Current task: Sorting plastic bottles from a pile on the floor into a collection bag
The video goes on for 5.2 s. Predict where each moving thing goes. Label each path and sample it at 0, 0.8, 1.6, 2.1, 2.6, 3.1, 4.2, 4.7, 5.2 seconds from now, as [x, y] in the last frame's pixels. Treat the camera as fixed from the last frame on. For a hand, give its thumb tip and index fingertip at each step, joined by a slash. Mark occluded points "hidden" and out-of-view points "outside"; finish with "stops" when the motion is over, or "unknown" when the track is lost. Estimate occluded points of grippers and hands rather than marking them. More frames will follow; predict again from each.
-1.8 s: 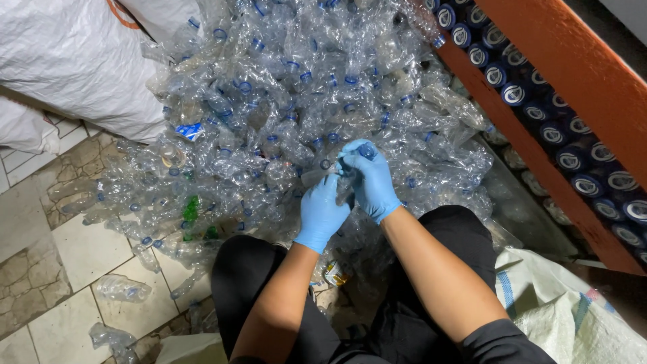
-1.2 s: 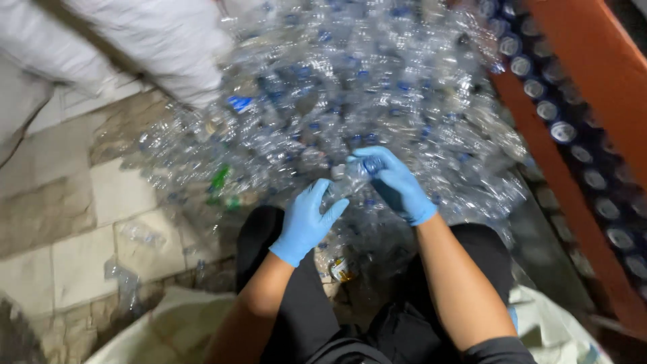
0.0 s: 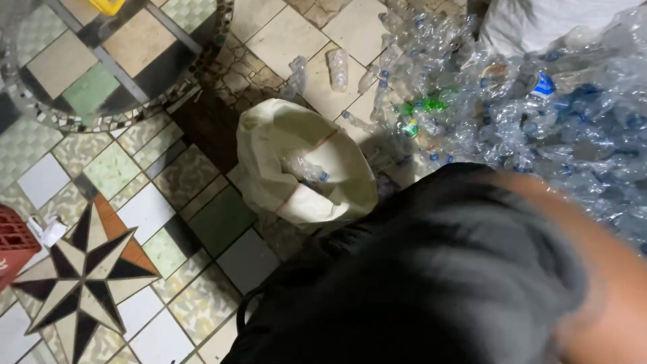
clear plastic bottle with blue neck ring: hidden hidden [593, 228] [593, 274] [561, 239] [592, 264] [592, 244] [610, 294] [584, 276]
left hand: [582, 276]/[617, 226] [599, 270]/[602, 264] [643, 223]/[615, 182] [605, 277]/[601, 281] [574, 205]/[577, 220] [555, 269]/[572, 284] [575, 304]/[578, 301] [586, 325]/[573, 325] [557, 298]/[550, 288]
right hand: [610, 255]/[602, 244] [634, 245]/[637, 263] [605, 223]/[626, 225] [630, 264]/outside [572, 245]/[605, 226] outside [613, 225]/[614, 237] outside/[628, 232] outside/[634, 246]

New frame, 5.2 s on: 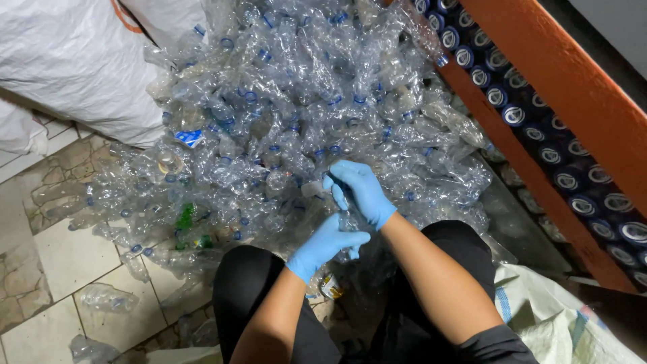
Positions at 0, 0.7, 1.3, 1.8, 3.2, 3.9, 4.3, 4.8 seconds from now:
clear plastic bottle with blue neck ring: [349, 217] [336, 216] [348, 255] [343, 211] [298, 191] [305, 200] [302, 207] [308, 222]
left hand: [367, 238]/[359, 235] [361, 225]/[349, 233] [348, 262]/[369, 272] [367, 230]/[358, 231] [310, 180]/[304, 174] [285, 178]/[288, 169] [294, 180]/[286, 187] [310, 205]/[302, 200]
right hand: [332, 167]/[326, 179] [316, 191]/[313, 196] [334, 197]/[323, 217] [320, 169]/[322, 187] [325, 208]/[312, 190] [315, 228]/[308, 206] [320, 228]/[320, 211] [323, 248]/[316, 236]

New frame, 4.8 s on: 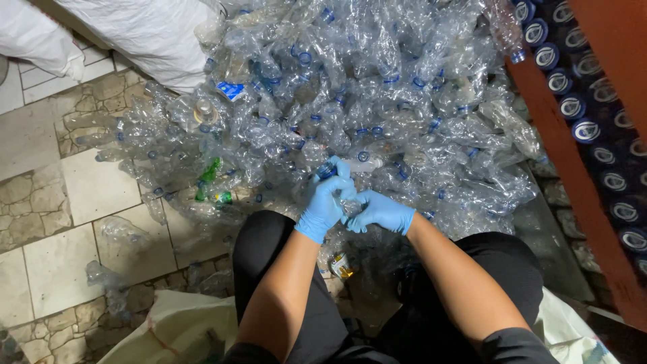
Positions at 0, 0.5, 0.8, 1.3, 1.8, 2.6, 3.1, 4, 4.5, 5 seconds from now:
clear plastic bottle with blue neck ring: [344, 199] [327, 186] [336, 188] [357, 183] [351, 188] [362, 176] [359, 171] [355, 193] [351, 196] [347, 172]
left hand: [352, 182]/[344, 176] [301, 152]/[291, 151] [325, 146]/[324, 139] [352, 163]/[352, 151] [338, 146]/[341, 142] [379, 184]/[368, 161] [378, 180]/[331, 143] [353, 160]/[365, 159] [348, 164]/[360, 162] [347, 153]/[338, 152]
right hand: [352, 227]/[346, 214] [333, 207]/[339, 167] [332, 221]/[339, 181] [356, 193]/[365, 145] [353, 176]/[344, 169] [369, 158]/[365, 149] [371, 157]/[364, 154] [354, 178]/[347, 181] [351, 177]/[350, 193] [368, 163]/[367, 166]

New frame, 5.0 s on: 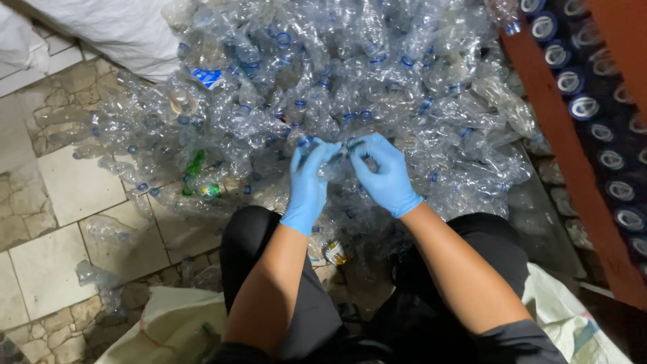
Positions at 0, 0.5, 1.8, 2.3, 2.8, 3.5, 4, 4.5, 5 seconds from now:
clear plastic bottle with blue neck ring: [332, 165] [310, 176] [324, 178] [330, 199] [332, 201] [351, 170] [353, 156] [354, 162] [353, 172]
left hand: [331, 144]/[321, 143] [291, 140]/[299, 151] [312, 148]/[319, 149] [341, 176]/[351, 169] [308, 140]/[336, 134] [373, 175]/[368, 163] [384, 176]/[354, 147] [361, 190]/[349, 148] [364, 205]/[357, 194]
right hand: [352, 154]/[351, 157] [316, 206]/[317, 176] [341, 203]/[343, 196] [328, 215]/[338, 200] [328, 216]/[323, 187] [354, 146]/[362, 154] [362, 141]/[366, 129] [372, 135]/[356, 132] [353, 168]/[362, 118]

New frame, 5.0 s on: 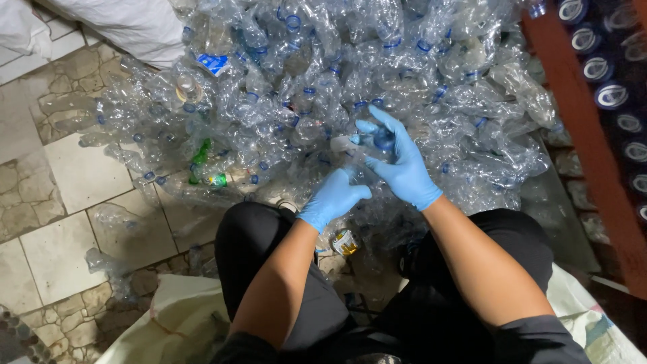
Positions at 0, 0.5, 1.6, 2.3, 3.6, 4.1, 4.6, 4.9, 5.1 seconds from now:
clear plastic bottle with blue neck ring: [366, 162] [376, 186] [370, 165] [363, 156] [375, 179] [362, 155] [301, 194] [180, 315] outside
left hand: [376, 196]/[368, 185] [388, 211]/[388, 211] [387, 182]/[382, 197] [375, 171]/[365, 188] [394, 214]/[392, 198] [359, 166]/[360, 166] [332, 204]/[320, 199] [220, 300]/[198, 295] outside
right hand: [366, 158]/[377, 105] [371, 166]/[368, 150] [364, 161]/[362, 138] [354, 151]/[364, 133] [390, 178]/[367, 157] [353, 161]/[361, 142] [358, 143]/[349, 133] [353, 148]/[343, 144] [351, 156]/[343, 153]

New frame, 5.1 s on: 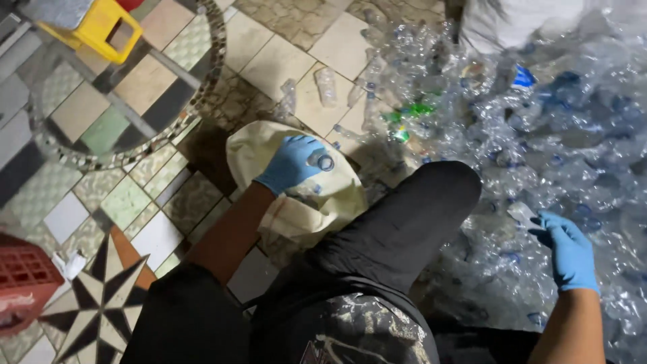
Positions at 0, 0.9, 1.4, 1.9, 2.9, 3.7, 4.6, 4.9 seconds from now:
clear crumpled plastic bottle: hidden hidden hidden hidden [543, 250] [573, 247] [579, 253] [591, 246]
left hand: [326, 163]/[321, 156] [429, 177]/[439, 155] [529, 251]/[528, 243] [526, 245]/[522, 235] [554, 248]/[559, 259] [537, 258]/[581, 253] [552, 285]/[554, 265] [543, 252]/[603, 227]
right hand: [549, 222]/[542, 215] [515, 255]/[523, 253] [594, 261]/[637, 263] [577, 270]/[603, 268] [597, 222]/[585, 211] [572, 248]/[594, 228] [590, 243]/[603, 237] [622, 237]/[637, 239]

